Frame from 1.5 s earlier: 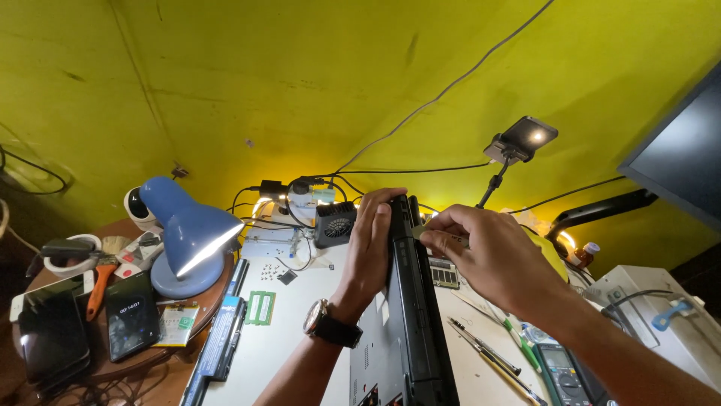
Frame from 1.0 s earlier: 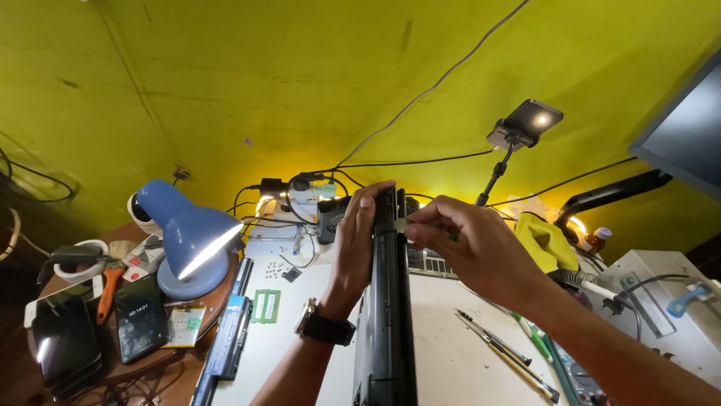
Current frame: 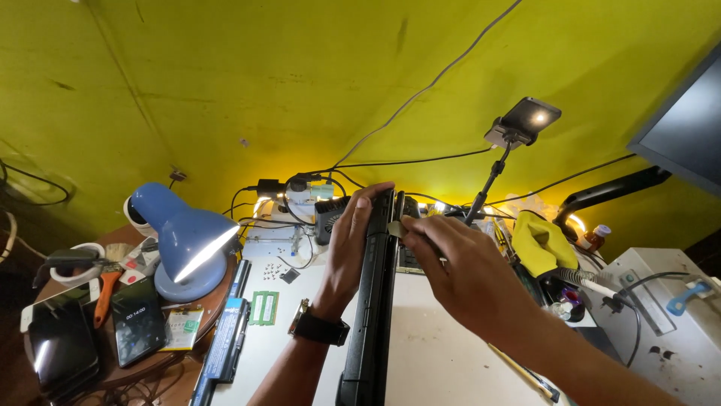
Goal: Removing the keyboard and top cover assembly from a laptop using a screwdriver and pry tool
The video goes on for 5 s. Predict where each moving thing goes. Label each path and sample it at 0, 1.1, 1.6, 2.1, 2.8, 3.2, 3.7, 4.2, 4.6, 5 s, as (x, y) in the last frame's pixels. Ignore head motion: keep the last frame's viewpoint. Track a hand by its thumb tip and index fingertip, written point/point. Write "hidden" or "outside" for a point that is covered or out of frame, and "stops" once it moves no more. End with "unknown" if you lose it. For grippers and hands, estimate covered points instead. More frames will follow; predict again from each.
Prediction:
black Acer laptop: (372, 310) (374, 308) (371, 305) (385, 303) (378, 304) (382, 302) (391, 303) (380, 317) (385, 314) (395, 323)
green-handled pry tool: (401, 231) (403, 229) (398, 226) (411, 227) (449, 249) (441, 251) (443, 255) (418, 282) hidden hidden
left hand: (365, 199)/(393, 186) (369, 198)/(396, 187) (367, 198)/(393, 185) (377, 199)/(404, 187) (375, 199)/(399, 190) (385, 204)/(401, 190) (399, 207)/(411, 201) (400, 203)/(405, 198) (405, 203)/(414, 195) (401, 196)/(407, 190)
right hand: (408, 242)/(401, 223) (410, 241)/(402, 223) (404, 233)/(399, 216) (417, 233)/(409, 218) (422, 245)/(415, 224) (413, 246)/(406, 204) (421, 253)/(413, 212) (402, 285)/(415, 220) (379, 396)/(371, 356) (399, 395)/(402, 367)

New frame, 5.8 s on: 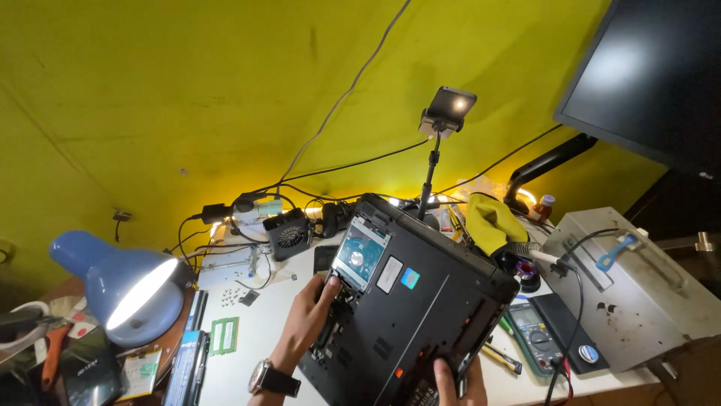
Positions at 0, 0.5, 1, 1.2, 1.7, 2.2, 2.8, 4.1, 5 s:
black Acer laptop: (400, 316) (361, 354) (363, 356) (362, 356) (356, 352) (353, 358) (359, 364) (358, 350) (377, 351)
green-handled pry tool: hidden (415, 307) (349, 286) (341, 288) (460, 369) (463, 391) outside (523, 353) outside
left hand: (336, 280)/(336, 298) (312, 380)/outside outside outside (273, 385)/(258, 370) outside/(244, 373) outside/(255, 400) (268, 375)/(244, 349) (299, 390)/(264, 360)
right hand: (441, 361)/(455, 338) (401, 303)/(406, 317) (355, 289)/(348, 282) (350, 290)/(338, 284) (437, 363)/(457, 378) (438, 381)/(452, 374) outside/(465, 395) (529, 352)/(525, 343) outside/(396, 374)

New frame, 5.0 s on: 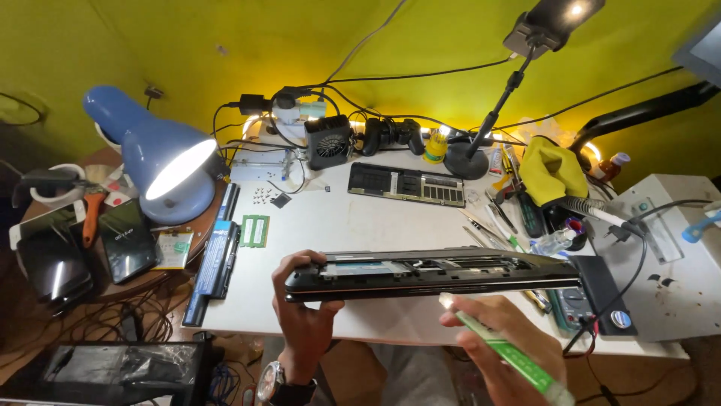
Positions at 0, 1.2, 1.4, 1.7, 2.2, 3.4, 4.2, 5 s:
black Acer laptop: (428, 274) (431, 274) (431, 274) (431, 273) (431, 274) (378, 247) (392, 300) (399, 334)
green-handled pry tool: (509, 354) (475, 342) (467, 349) (451, 350) (440, 353) (484, 269) (473, 308) hidden
left hand: (342, 295)/(307, 260) (355, 299)/(318, 264) (355, 301)/(317, 263) (355, 296)/(317, 263) (351, 298)/(317, 263) (327, 244)/(285, 237) (451, 212)/(427, 176) (448, 405)/(441, 382)
right hand: (463, 333)/(453, 299) (432, 313)/(430, 289) (431, 314)/(427, 290) (422, 319)/(426, 292) (418, 318)/(426, 296) (449, 288)/(448, 234) (428, 307)/(462, 339) unknown

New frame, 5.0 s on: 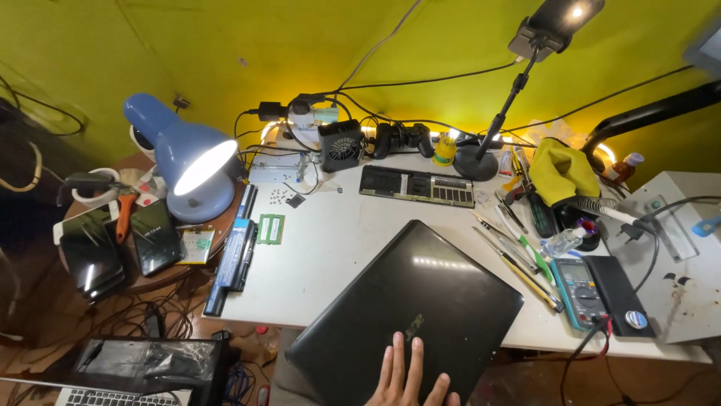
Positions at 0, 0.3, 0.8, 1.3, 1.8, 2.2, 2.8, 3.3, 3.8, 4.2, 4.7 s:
black Acer laptop: (408, 327) (408, 316) (375, 286) (375, 283) (392, 258) (395, 250) (397, 251) (397, 222) (390, 227) (398, 228) (397, 228)
green-handled pry tool: hidden hidden hidden (481, 324) (474, 273) (474, 261) (421, 275) (432, 107) (456, 245) (436, 348) (450, 345)
left hand: (457, 397)/(448, 372) (446, 395)/(441, 370) (314, 367)/(308, 287) (291, 336)/(298, 286) (341, 323)/(323, 247) (345, 305)/(304, 241) (344, 304)/(290, 243) (343, 298)/(332, 269) (354, 311)/(330, 269) (401, 316)/(387, 276) (433, 313)/(442, 285)

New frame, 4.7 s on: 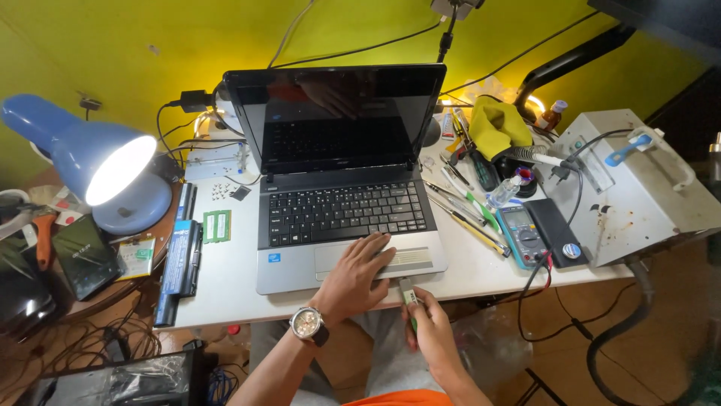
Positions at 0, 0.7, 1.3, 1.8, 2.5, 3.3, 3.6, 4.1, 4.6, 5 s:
green-handled pry tool: (410, 307) (405, 306) (406, 309) (440, 300) (429, 307) (377, 316) (353, 327) (339, 328) (340, 327) (345, 326)
left hand: (389, 280)/(395, 251) (384, 278)/(390, 251) (395, 278)/(390, 251) (420, 277)/(414, 249) (420, 276)/(424, 252) (349, 289)/(353, 255) (336, 291)/(341, 258) (322, 293)/(326, 261) (329, 288)/(326, 260) (335, 288)/(326, 261)
right hand: (413, 302)/(408, 290) (408, 299)/(404, 284) (407, 294)/(404, 277) (442, 294)/(443, 278) (433, 288)/(427, 280) (364, 286)/(358, 290) (354, 298)/(348, 298) (333, 302)/(327, 301) (334, 300)/(325, 299) (342, 296)/(331, 300)

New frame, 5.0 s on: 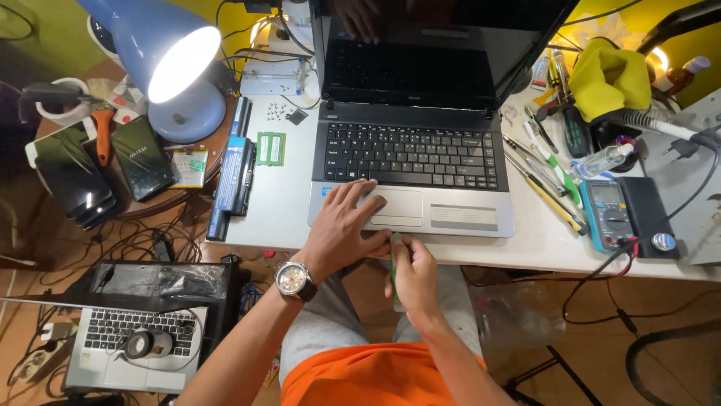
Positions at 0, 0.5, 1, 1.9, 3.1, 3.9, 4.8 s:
green-handled pry tool: (395, 273) (419, 274) (435, 275) (434, 273) (401, 277) (367, 273) (335, 272)
left hand: (388, 233)/(383, 204) (408, 235)/(388, 198) (407, 235)/(388, 196) (417, 237)/(392, 194) (385, 234)/(386, 199) (354, 237)/(355, 195) (322, 234)/(304, 174)
right hand: (397, 242)/(384, 244) (418, 241)/(406, 250) (432, 241)/(423, 243) (429, 235)/(418, 241) (400, 233)/(388, 247) (368, 233)/(356, 240) (334, 232)/(325, 243)

